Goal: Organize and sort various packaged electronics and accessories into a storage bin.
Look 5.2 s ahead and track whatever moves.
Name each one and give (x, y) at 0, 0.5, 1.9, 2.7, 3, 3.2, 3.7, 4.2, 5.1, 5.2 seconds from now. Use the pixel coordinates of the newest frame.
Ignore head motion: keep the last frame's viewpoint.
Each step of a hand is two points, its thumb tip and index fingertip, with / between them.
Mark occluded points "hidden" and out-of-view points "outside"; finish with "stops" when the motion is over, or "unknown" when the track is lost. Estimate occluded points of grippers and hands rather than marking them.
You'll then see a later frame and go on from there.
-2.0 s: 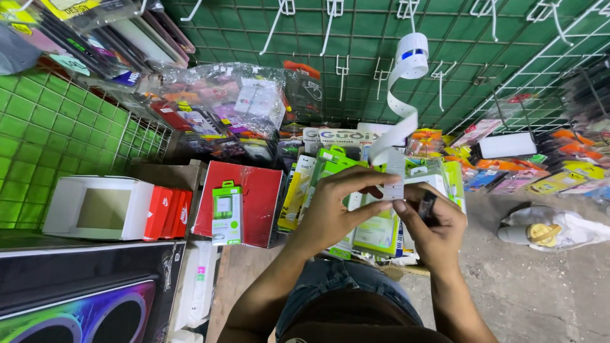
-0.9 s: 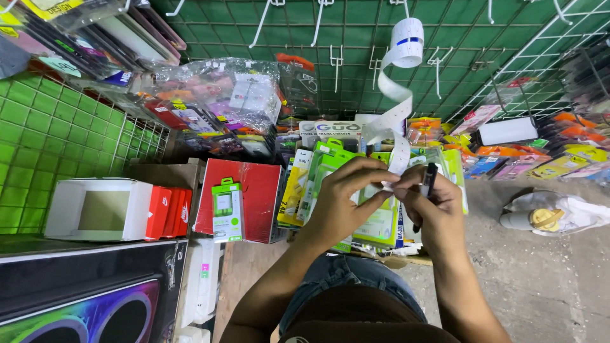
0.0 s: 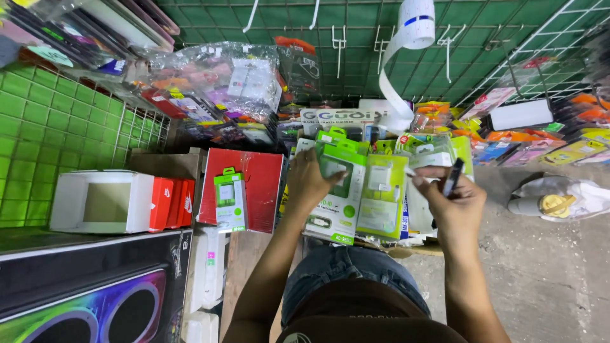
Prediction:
black pen: (450, 186) (425, 182) hidden (503, 200) (485, 222) (461, 245) (502, 273) (498, 272) (503, 267) (503, 266)
green and white charger box: (336, 191) (343, 193) (343, 212) (347, 206) (362, 212) (369, 226) (370, 225) (367, 225) stops
left hand: (346, 173)/(313, 148) (352, 179)/(325, 145) (351, 197)/(320, 157) (349, 199)/(334, 174) (361, 210)/(348, 183) (377, 224)/(362, 197) (380, 234)/(366, 200) stops
right hand: (423, 178)/(423, 172) (401, 176)/(403, 166) (456, 208)/(444, 206) (593, 232)/(491, 193) (455, 175)/(473, 171) (433, 185)/(445, 173) (445, 198)/(451, 223) (436, 192)/(446, 220) (446, 190)/(449, 218) (444, 190)/(449, 216)

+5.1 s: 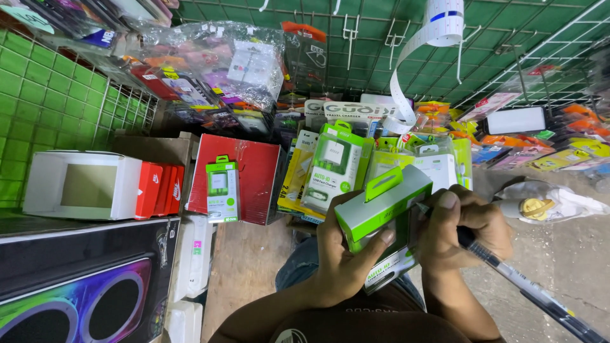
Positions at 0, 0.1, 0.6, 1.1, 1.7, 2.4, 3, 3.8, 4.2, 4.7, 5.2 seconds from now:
black pen: (510, 274) (510, 274) (495, 238) (399, 191) (329, 177) (300, 190) (345, 194) (552, 231) (480, 195) hidden hidden
green and white charger box: (384, 227) (384, 226) (367, 221) (212, 203) (225, 196) (224, 183) (222, 178) (211, 185) (211, 185) (211, 185) (210, 180)
green and white charger box: (333, 167) (333, 167) (333, 167) (333, 167) (333, 167) (333, 167) (333, 167) (333, 167) (328, 173) (275, 176) (238, 189)
left hand: (388, 233)/(374, 199) (388, 233)/(372, 200) (358, 218)/(347, 189) (187, 183)/(184, 181) (209, 176)/(198, 168) (233, 195)/(194, 166) (236, 192)/(203, 162) (315, 158)/(304, 143) (322, 175)/(310, 158) (258, 187)/(253, 165) (183, 185)/(181, 182)
right hand: (456, 195)/(457, 224) (454, 195)/(456, 221) (474, 208)/(448, 213) (416, 174)/(403, 176) (321, 191)/(346, 159) (295, 201)/(297, 185) (339, 194)/(345, 186) (539, 219)/(546, 217) (490, 165)/(484, 178) (289, 183)/(296, 161) (239, 195)/(249, 188)

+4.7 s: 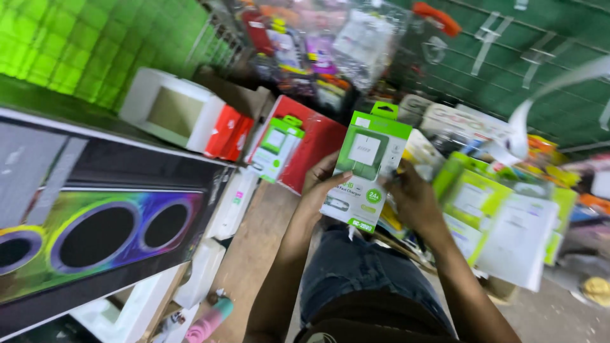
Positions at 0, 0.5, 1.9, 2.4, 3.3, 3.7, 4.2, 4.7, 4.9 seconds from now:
black pen: hidden hidden hidden hidden (520, 244) (527, 283) (524, 296) (524, 298) (531, 320)
green and white charger box: (276, 148) (280, 146) (282, 129) stops
green and white charger box: (367, 170) (308, 164) (307, 148) stops
lime and clear charger packs: (471, 212) (471, 212) (471, 212) (471, 212) (471, 212) (500, 236) (514, 234) (490, 239) (507, 253)
lime and clear charger pack: hidden hidden hidden hidden hidden hidden (484, 214) (475, 224) (472, 228)
left hand: (348, 174)/(347, 151) (258, 143)/(256, 139) (275, 117)/(270, 110) (282, 119)/(279, 114) (453, 215)/(456, 182) (456, 211)/(453, 177) (481, 243)/(462, 200) (450, 241)/(469, 222) (451, 249)/(462, 223)
right hand: (383, 183)/(394, 161) (309, 171)/(319, 167) (310, 162)/(323, 148) (307, 168)/(310, 158) (484, 232)/(524, 231) (509, 249)/(520, 242) (530, 250)/(525, 237) (499, 257)/(516, 234) (528, 277)/(531, 257)

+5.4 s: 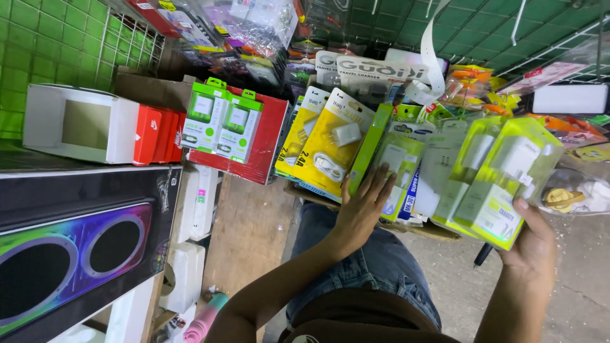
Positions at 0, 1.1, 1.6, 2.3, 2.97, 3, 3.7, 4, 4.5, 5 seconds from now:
black pen: (484, 253) (411, 226) (321, 215) (324, 212) (324, 220) (324, 219) (322, 217) (322, 217) (325, 220) hidden
green and white charger box: (237, 127) (237, 127) (237, 127) (239, 127) (258, 121) (258, 121) (205, 121) (211, 124) (213, 121) (185, 116)
lime and clear charger packs: (500, 181) (422, 153) (343, 142) (350, 143) (339, 153) (338, 152) (332, 151) (330, 152) (330, 157) (254, 130)
lime and clear charger pack: (397, 173) (227, 144) (267, 135) (298, 129) (286, 146) (285, 146) (280, 148) (279, 148) (281, 152) hidden
left hand: (375, 205)/(393, 174) (211, 181)/(207, 149) (262, 189)/(254, 162) (239, 153)/(237, 154) (271, 144)/(241, 160) (273, 144)/(242, 160) (202, 146)/(187, 142) (203, 143)/(195, 144) (198, 138)/(194, 138) (213, 157)/(239, 147)
right hand: (519, 204)/(507, 186) (443, 173)/(438, 153) (345, 166)/(338, 151) (354, 167)/(352, 148) (339, 171)/(338, 154) (338, 171)/(338, 153) (332, 168)/(333, 151) (332, 169)/(332, 154) (330, 171)/(330, 158) (237, 144)/(246, 134)

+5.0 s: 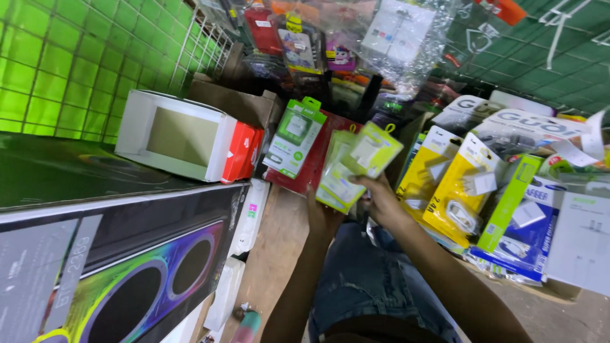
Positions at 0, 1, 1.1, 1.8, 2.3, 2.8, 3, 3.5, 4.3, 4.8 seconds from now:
black pen: hidden hidden hidden hidden (343, 195) (348, 170) (351, 157) (556, 227) (586, 263) outside
lime and clear charger packs: (357, 164) (331, 160) (329, 160) (331, 155) (326, 154) (323, 152) (326, 157) stops
white charger box: (581, 240) (581, 240) (581, 240) (581, 240) (581, 240) (581, 240) (581, 240) (581, 240) (581, 240) outside
grey and green cable box: (509, 202) (509, 202) (509, 202) (509, 202) (509, 202) (509, 202) (509, 202) (527, 220) (550, 240) (545, 217)
left hand: (307, 184)/(332, 177) (310, 172)/(307, 166) (311, 172)/(308, 167) (290, 125)/(274, 114) (293, 122)/(295, 118) (293, 123)/(287, 116) (301, 126)/(294, 112) (456, 193)/(460, 181) (529, 231)/(534, 216) (554, 283)/(579, 248)
right hand: (353, 181)/(356, 170) (327, 171)/(338, 166) (327, 166)/(337, 165) (353, 144)/(339, 150) (334, 143)/(341, 156) (323, 152)/(347, 155) (339, 160)/(345, 147) (536, 218)/(565, 204) (568, 259)/(573, 242) outside

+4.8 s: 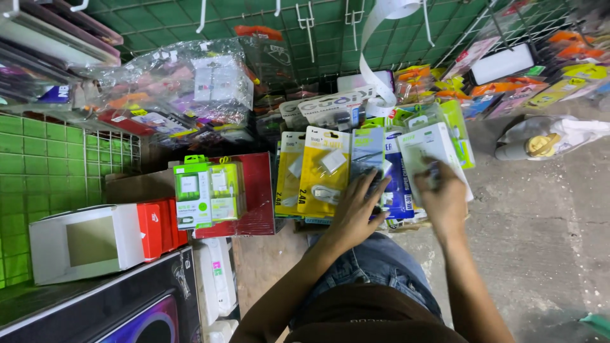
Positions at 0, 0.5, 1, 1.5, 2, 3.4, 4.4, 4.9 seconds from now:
black pen: (434, 176) (465, 173) (405, 220) (387, 172) (352, 181) (467, 168) (391, 177) (387, 177)
white charger box: (432, 160) (430, 166) (356, 180) (223, 196) (257, 195) (249, 188) hidden hidden
white charger box: hidden hidden (434, 169) (434, 169) (434, 169) (434, 176) (246, 194) (258, 195)
grey and green cable box: (367, 162) (367, 167) (366, 172) stops
left hand: (390, 213)/(387, 176) (382, 206)/(379, 183) (348, 230)/(343, 198) (218, 229)/(207, 219) (249, 217)/(250, 213) (268, 207)/(250, 199) (247, 232)/(238, 215) (257, 219)/(253, 210)
right hand: (414, 177)/(419, 163) (432, 179)/(459, 166) (376, 206)/(389, 185) (374, 181)/(370, 171) (340, 186)/(335, 179) (434, 185)/(465, 169) (371, 182)/(373, 169) (371, 181)/(373, 172)

